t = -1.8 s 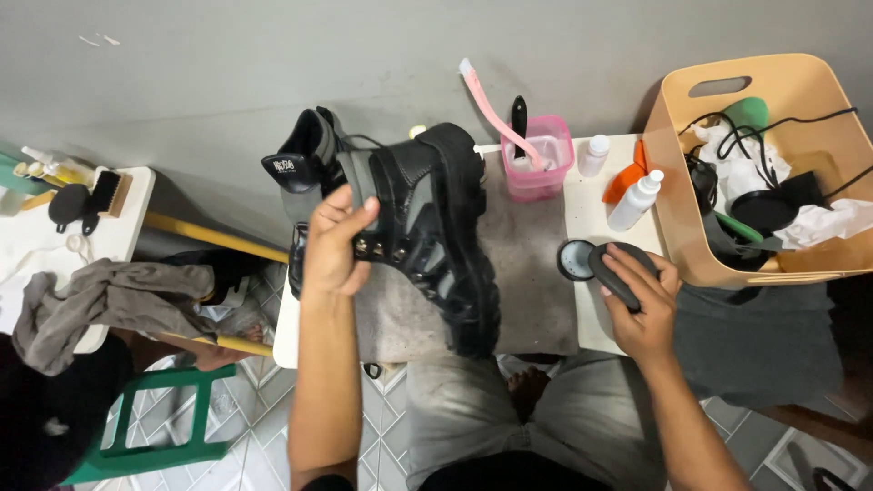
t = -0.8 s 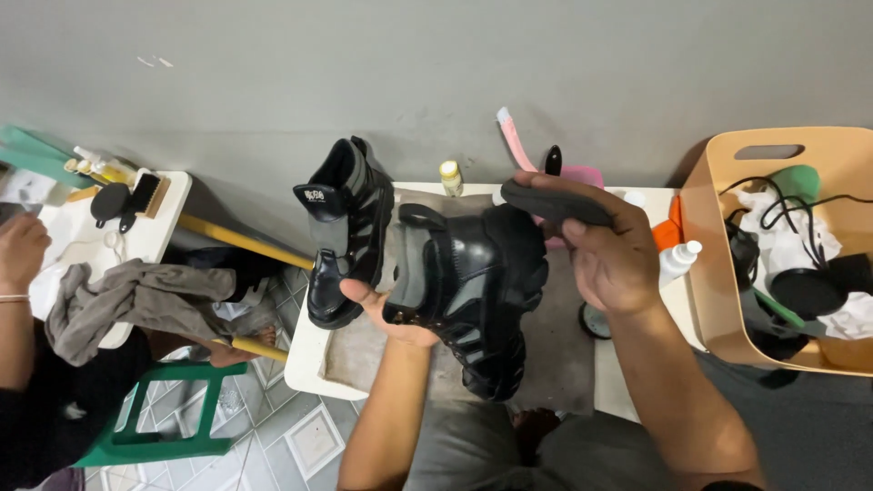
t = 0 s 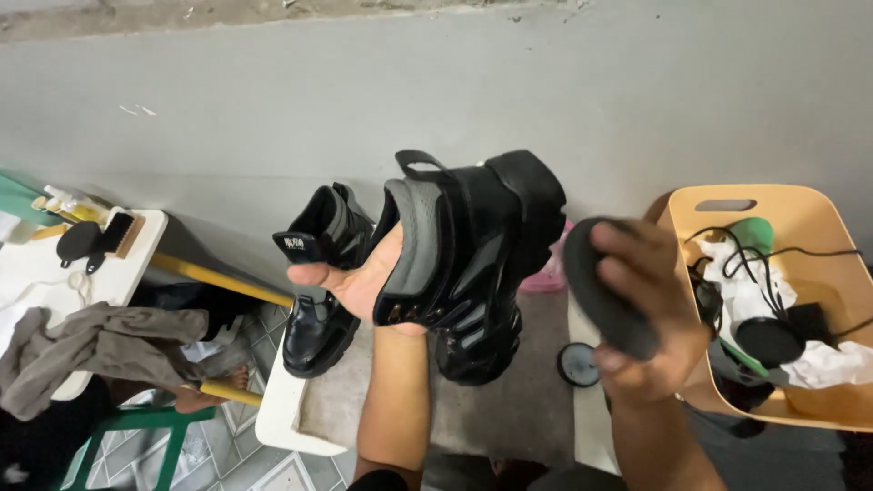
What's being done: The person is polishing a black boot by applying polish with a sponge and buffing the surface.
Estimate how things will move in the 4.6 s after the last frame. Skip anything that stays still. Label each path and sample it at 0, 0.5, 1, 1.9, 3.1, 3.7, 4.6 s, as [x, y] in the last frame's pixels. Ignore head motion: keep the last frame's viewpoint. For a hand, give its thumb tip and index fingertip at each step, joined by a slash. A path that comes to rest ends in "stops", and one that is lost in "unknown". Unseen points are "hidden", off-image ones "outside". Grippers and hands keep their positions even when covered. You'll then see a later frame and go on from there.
black boot with gray collar: [468, 256] [477, 240] [481, 243] [498, 245] [501, 256] [519, 267] [506, 262]
round black sponge: [610, 286] [549, 261] [574, 247] [529, 277] [568, 242] [599, 271] [576, 242]
left hand: [302, 269]/[418, 191] [320, 239]/[438, 171] [312, 252]/[424, 180] [375, 251]/[448, 207] [397, 261]/[480, 202] [413, 277]/[515, 196] [408, 265]/[499, 176]
right hand: [609, 351]/[607, 265] [538, 301]/[529, 249] [559, 291]/[551, 239] [520, 302]/[495, 267] [548, 286]/[521, 256] [582, 306]/[557, 265] [544, 278]/[526, 255]

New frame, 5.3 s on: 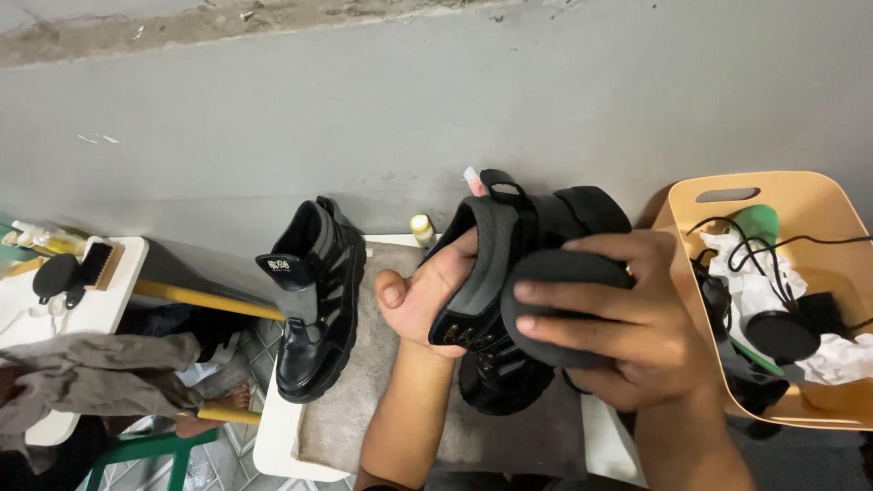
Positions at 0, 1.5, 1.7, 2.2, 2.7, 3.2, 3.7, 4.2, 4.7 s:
black boot with gray collar: [513, 280] [502, 247] [498, 248] [506, 251] [520, 251] [527, 252] [519, 254] [512, 250] [494, 248]
round black sponge: [570, 308] [529, 304] [522, 320] [525, 324] [516, 341] [518, 340] [537, 333] [530, 324] [535, 298]
left hand: [399, 298]/[489, 198] [371, 273]/[450, 195] [368, 271]/[446, 196] [374, 265]/[456, 193] [400, 284]/[483, 198] [405, 289]/[489, 203] [392, 284]/[473, 197] [380, 284]/[464, 194] [369, 283]/[449, 201]
right hand: [561, 346]/[527, 308] [516, 351]/[482, 322] [517, 356]/[478, 322] [511, 364]/[476, 335] [507, 393]/[470, 350] [519, 388]/[475, 344] [531, 359]/[493, 339] [525, 355]/[488, 327] [523, 351]/[487, 315]

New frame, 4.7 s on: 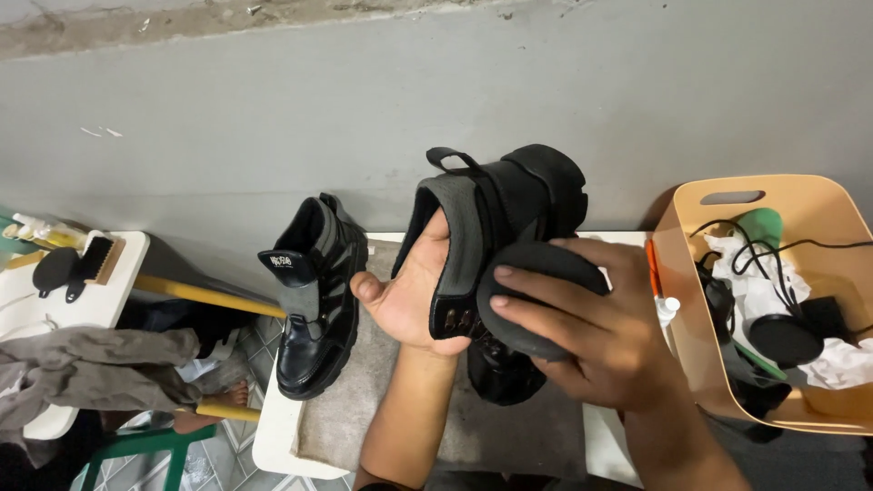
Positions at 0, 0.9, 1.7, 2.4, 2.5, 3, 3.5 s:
black boot with gray collar: [499, 248] [484, 250] [500, 250] [489, 254] [492, 252] [482, 257] [465, 253]
round black sponge: [542, 299] [502, 359] [492, 352] [523, 347] [518, 333] [571, 307] [529, 319]
left hand: [374, 282]/[455, 200] [363, 271]/[443, 184] [370, 276]/[459, 186] [352, 280]/[438, 196] [351, 279]/[437, 196] [341, 282]/[418, 197] [326, 282]/[399, 197]
right hand: [530, 351]/[493, 315] [500, 411]/[459, 367] [507, 419]/[451, 366] [529, 403]/[482, 354] [514, 399]/[476, 350] [563, 351]/[530, 315] [510, 388]/[480, 327]

